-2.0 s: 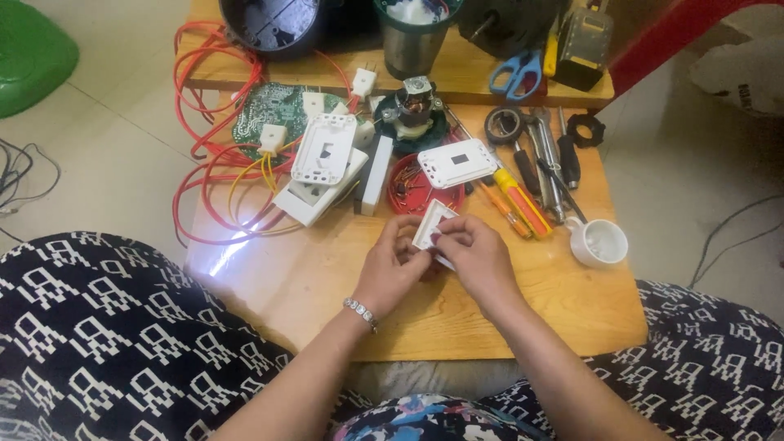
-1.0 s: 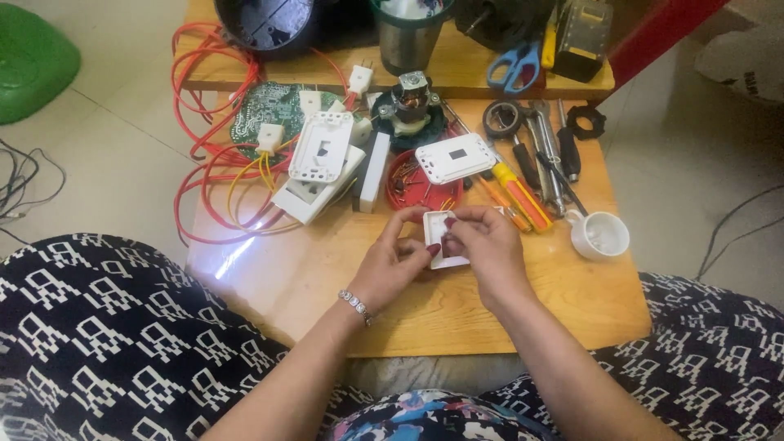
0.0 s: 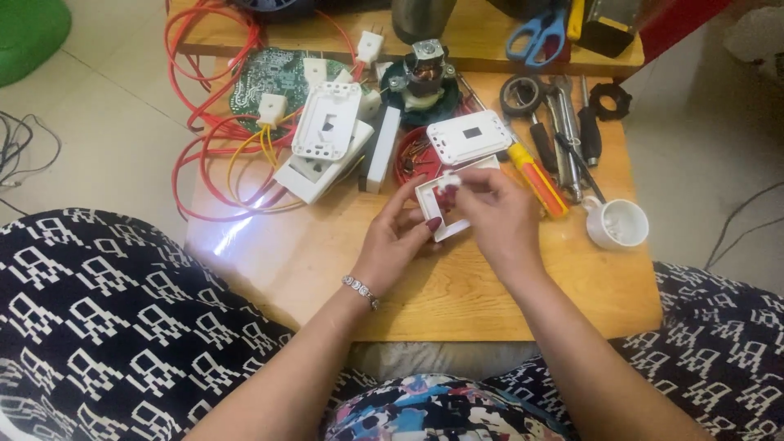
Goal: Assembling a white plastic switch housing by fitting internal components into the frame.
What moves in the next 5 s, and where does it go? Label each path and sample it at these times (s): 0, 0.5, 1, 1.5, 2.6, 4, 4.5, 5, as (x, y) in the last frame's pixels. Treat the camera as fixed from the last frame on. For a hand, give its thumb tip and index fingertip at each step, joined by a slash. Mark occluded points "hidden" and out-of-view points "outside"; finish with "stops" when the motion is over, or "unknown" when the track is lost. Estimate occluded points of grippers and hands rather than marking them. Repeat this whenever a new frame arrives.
small white wad-like piece: (448, 183) (468, 178) (468, 175) (473, 172) (434, 188) (481, 172) (494, 164) (486, 171)
left hand: (436, 223)/(423, 176) (435, 225)/(425, 178) (435, 223)/(424, 179) (434, 222)/(423, 178) (434, 224)/(423, 180) (440, 232)/(432, 186) (439, 231)/(428, 185) (442, 234)/(435, 186)
right hand: (457, 198)/(457, 175) (474, 189)/(480, 178) (474, 186)/(477, 177) (474, 181)/(481, 172) (436, 197)/(438, 191) (489, 178)/(494, 173) (503, 172)/(508, 159) (487, 185)/(492, 175)

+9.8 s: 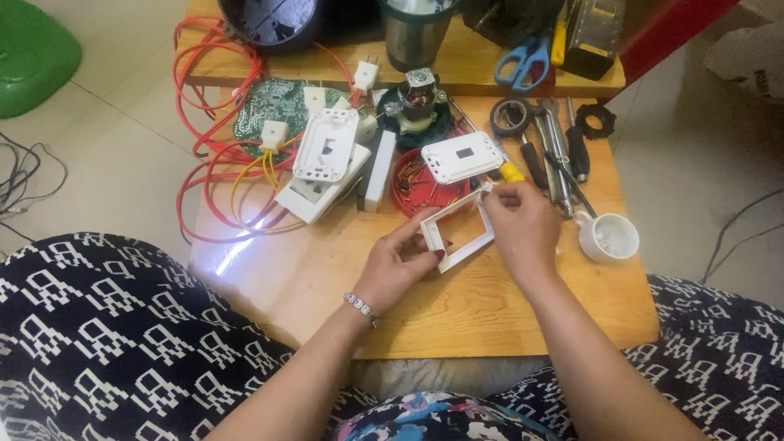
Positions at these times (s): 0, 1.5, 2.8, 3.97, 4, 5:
white rectangular plastic switch frame: (462, 229) (440, 260) (449, 252) (446, 251) (446, 250) (444, 241)
small white wad-like piece: (488, 187) (436, 205) (435, 212) (445, 212) (448, 210) (427, 210)
left hand: (442, 258)/(438, 210) (431, 236)/(437, 218) (434, 242)/(423, 204) (432, 241)/(420, 203) (431, 241)/(419, 202) (426, 238)/(414, 200)
right hand: (486, 199)/(493, 196) (438, 216)/(440, 205) (448, 217)/(438, 207) (452, 216)/(451, 207) (455, 216)/(454, 208) (435, 216)/(434, 208)

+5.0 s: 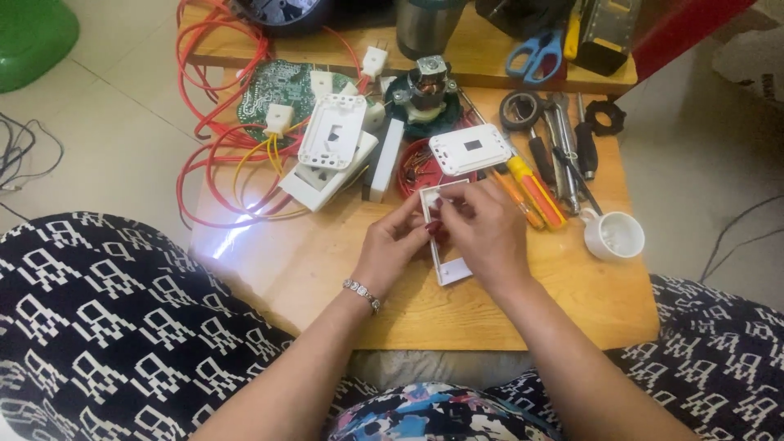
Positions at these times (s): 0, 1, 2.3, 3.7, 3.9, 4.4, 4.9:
white rectangular plastic switch frame: (450, 233) (454, 240) (462, 244) (444, 225) (446, 225) (444, 227) (458, 229)
small white wad-like piece: (435, 200) hidden (446, 198) (436, 198) (437, 197) (436, 201) (456, 204)
left hand: (432, 228)/(420, 190) (435, 230)/(425, 191) (439, 229)/(435, 203) (431, 230)/(424, 190) (435, 230)/(428, 189) (437, 234)/(431, 189) (449, 242)/(446, 197)
right hand: (443, 207)/(442, 198) (446, 204)/(433, 197) (458, 206)/(447, 194) (443, 215)/(442, 193) (445, 214)/(447, 197) (444, 213)/(440, 205) (461, 217)/(464, 205)

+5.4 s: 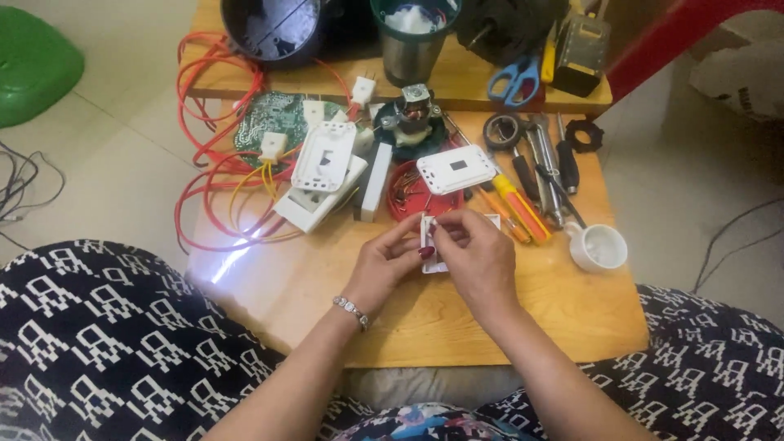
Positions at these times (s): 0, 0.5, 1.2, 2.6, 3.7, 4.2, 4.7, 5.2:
small white wad-like piece: (429, 222) (432, 222) (430, 222) (443, 216) (432, 221) (426, 226) (471, 210) (439, 218)
left hand: (426, 255)/(419, 213) (425, 256)/(418, 212) (427, 258)/(418, 213) (432, 259)/(422, 217) (433, 260)/(426, 213) (431, 262)/(425, 214) (421, 252)/(404, 204) (426, 257)/(415, 214)
right hand: (434, 237)/(434, 226) (435, 229)/(438, 224) (435, 234)/(435, 223) (446, 229)/(446, 221) (438, 230)/(438, 224) (431, 233)/(432, 228) (473, 218)/(479, 204) (447, 225)/(449, 216)

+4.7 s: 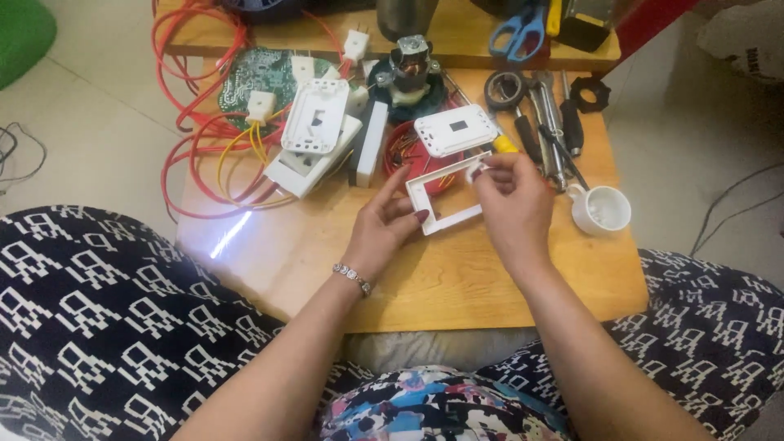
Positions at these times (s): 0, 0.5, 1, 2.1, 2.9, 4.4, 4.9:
white rectangular plastic switch frame: (452, 194) (448, 200) (448, 196) (449, 199) (452, 204) (431, 209) (436, 206)
small white wad-like piece: (475, 170) (441, 181) (422, 184) (452, 171) (481, 156) (435, 171) (453, 171)
left hand: (422, 216)/(404, 167) (427, 221)/(416, 178) (427, 222)/(417, 174) (431, 225)/(421, 178) (419, 211)/(416, 184) (425, 212)/(418, 176) (422, 212)/(416, 177)
right hand: (477, 178)/(484, 164) (449, 187)/(451, 178) (427, 195)/(427, 185) (456, 181)/(457, 177) (489, 171)/(490, 165) (447, 177)/(448, 171) (460, 180)/(463, 174)

